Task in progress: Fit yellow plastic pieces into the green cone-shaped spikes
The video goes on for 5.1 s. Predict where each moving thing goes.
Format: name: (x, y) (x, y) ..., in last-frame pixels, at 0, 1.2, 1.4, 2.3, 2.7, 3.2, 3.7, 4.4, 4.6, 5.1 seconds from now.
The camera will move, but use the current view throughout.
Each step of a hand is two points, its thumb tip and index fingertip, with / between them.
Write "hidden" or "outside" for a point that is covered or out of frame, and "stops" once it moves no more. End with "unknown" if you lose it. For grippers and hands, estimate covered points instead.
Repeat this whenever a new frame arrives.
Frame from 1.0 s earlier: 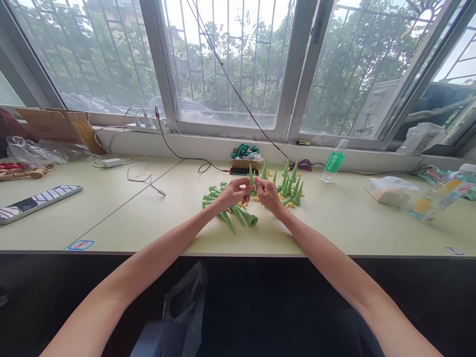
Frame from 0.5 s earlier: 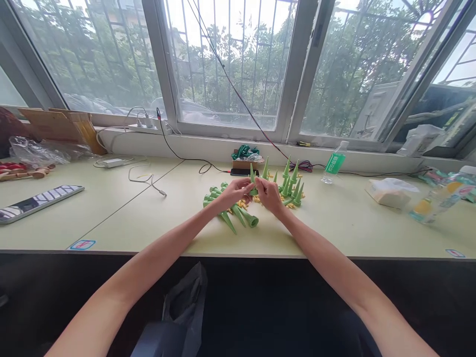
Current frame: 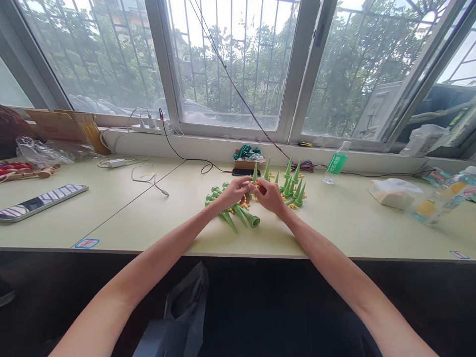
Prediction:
green cone-shaped spike: (255, 176) (253, 177) (253, 177) (252, 175) (253, 178) (256, 191) (257, 201) stops
left hand: (258, 185)/(258, 184) (256, 182)/(254, 191) (255, 182)/(255, 189) (253, 180)/(252, 190) (255, 184)/(251, 190) (260, 200)/(249, 203) (252, 187)/(248, 198) (250, 208)/(248, 209) (250, 208)/(247, 208) (246, 205)/(248, 207)
right hand: (250, 186)/(261, 193) (246, 191)/(253, 197) (246, 190)/(253, 197) (245, 191)/(257, 199) (259, 176)/(265, 191) (268, 176)/(279, 187) (271, 191)/(281, 200) (262, 207)/(265, 208) stops

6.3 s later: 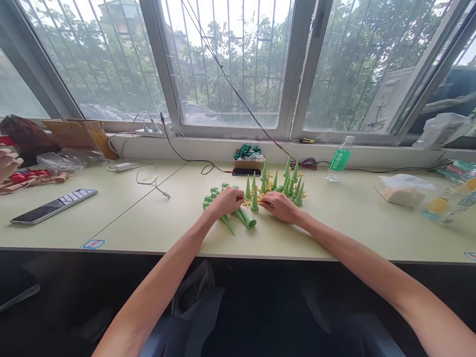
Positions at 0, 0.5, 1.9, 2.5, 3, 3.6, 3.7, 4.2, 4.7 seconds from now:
green cone-shaped spike: (254, 201) (254, 201) (254, 201) (254, 201) (257, 194) stops
left hand: (243, 200)/(241, 205) (244, 184)/(247, 184) (256, 173)/(247, 187) (262, 197)/(250, 201) (262, 187)/(256, 197) (259, 183)/(259, 190) (259, 183)/(259, 189) (258, 183)/(256, 190) (261, 188)/(256, 195)
right hand: (261, 203)/(263, 208) (260, 203)/(261, 205) (268, 191)/(269, 192) (266, 194)/(266, 193) (266, 193)/(264, 192) (267, 191)/(266, 192) (267, 192)/(266, 192) (267, 192)/(266, 193) (263, 196)/(264, 197)

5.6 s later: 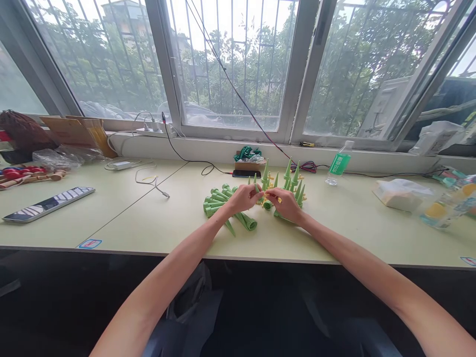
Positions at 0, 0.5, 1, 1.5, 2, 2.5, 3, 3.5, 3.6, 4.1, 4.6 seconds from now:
right hand: (267, 196)/(264, 196) (267, 196)/(264, 195) (267, 196)/(264, 196) (268, 195)/(265, 195) (268, 194)/(266, 195) (267, 195)/(266, 198) (266, 197)/(270, 204) (267, 196)/(264, 195) stops

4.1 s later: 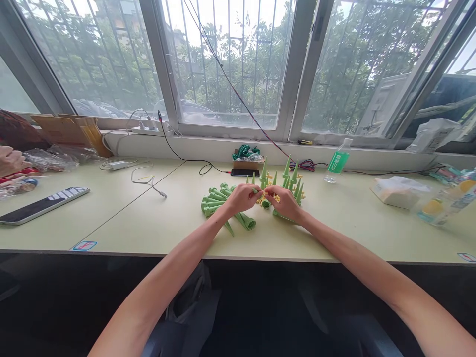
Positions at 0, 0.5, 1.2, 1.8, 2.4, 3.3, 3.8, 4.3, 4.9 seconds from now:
right hand: (266, 196)/(264, 195) (265, 197)/(264, 196) (266, 195)/(265, 197) (265, 196)/(266, 199) (265, 196)/(266, 198) (268, 195)/(273, 203) (268, 193)/(275, 202) (266, 194)/(266, 196) (266, 196)/(266, 200)

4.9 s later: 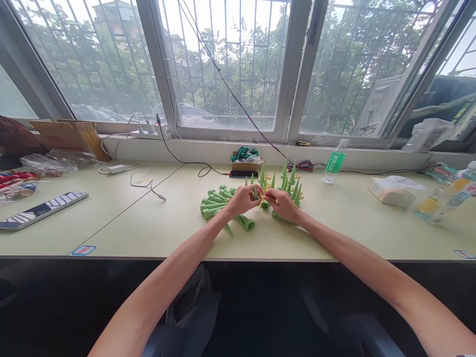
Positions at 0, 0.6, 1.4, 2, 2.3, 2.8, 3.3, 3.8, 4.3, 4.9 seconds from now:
green cone-shaped spike: (258, 193) (258, 195) (258, 193) (258, 191) (259, 192) (260, 193) (262, 194) (274, 187) (256, 169) (253, 173)
left hand: (261, 200)/(262, 195) (261, 201)/(263, 196) (262, 198)/(265, 190) (261, 199)/(264, 189) (262, 199)/(264, 190) (262, 201)/(265, 191) (262, 201)/(266, 192) (244, 182)/(246, 180) (245, 186)/(246, 187) (246, 187)/(247, 188)
right hand: (265, 197)/(265, 201) (267, 197)/(269, 203) (266, 195)/(269, 202) (265, 194)/(264, 193) (264, 197)/(262, 194) (263, 197)/(262, 194) (264, 197)/(264, 197) (272, 187)/(276, 190) (258, 164)/(261, 168) (251, 172)/(252, 178)

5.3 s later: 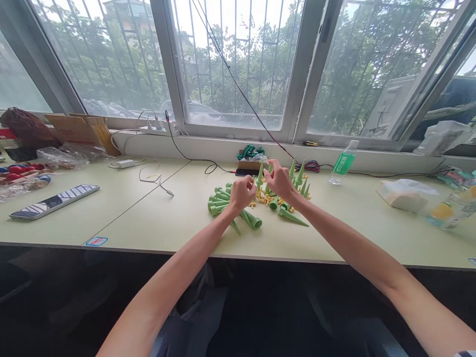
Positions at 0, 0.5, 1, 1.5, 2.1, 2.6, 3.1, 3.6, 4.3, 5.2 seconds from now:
left hand: (254, 186)/(254, 188) (257, 190)/(259, 191) (260, 193)/(263, 193) (262, 193)/(264, 194) (262, 190)/(263, 190) (262, 189)/(263, 189) (262, 183)/(261, 188) (262, 183)/(263, 194) (255, 184)/(257, 183) (264, 189)/(268, 183)
right hand: (263, 171)/(263, 165) (268, 194)/(270, 197) (264, 203)/(268, 201) (265, 208)/(265, 201) (263, 208)/(263, 202) (266, 203)/(262, 201) (266, 195)/(261, 192) (264, 195)/(261, 186) (260, 196)/(258, 187) (260, 206)/(253, 210)

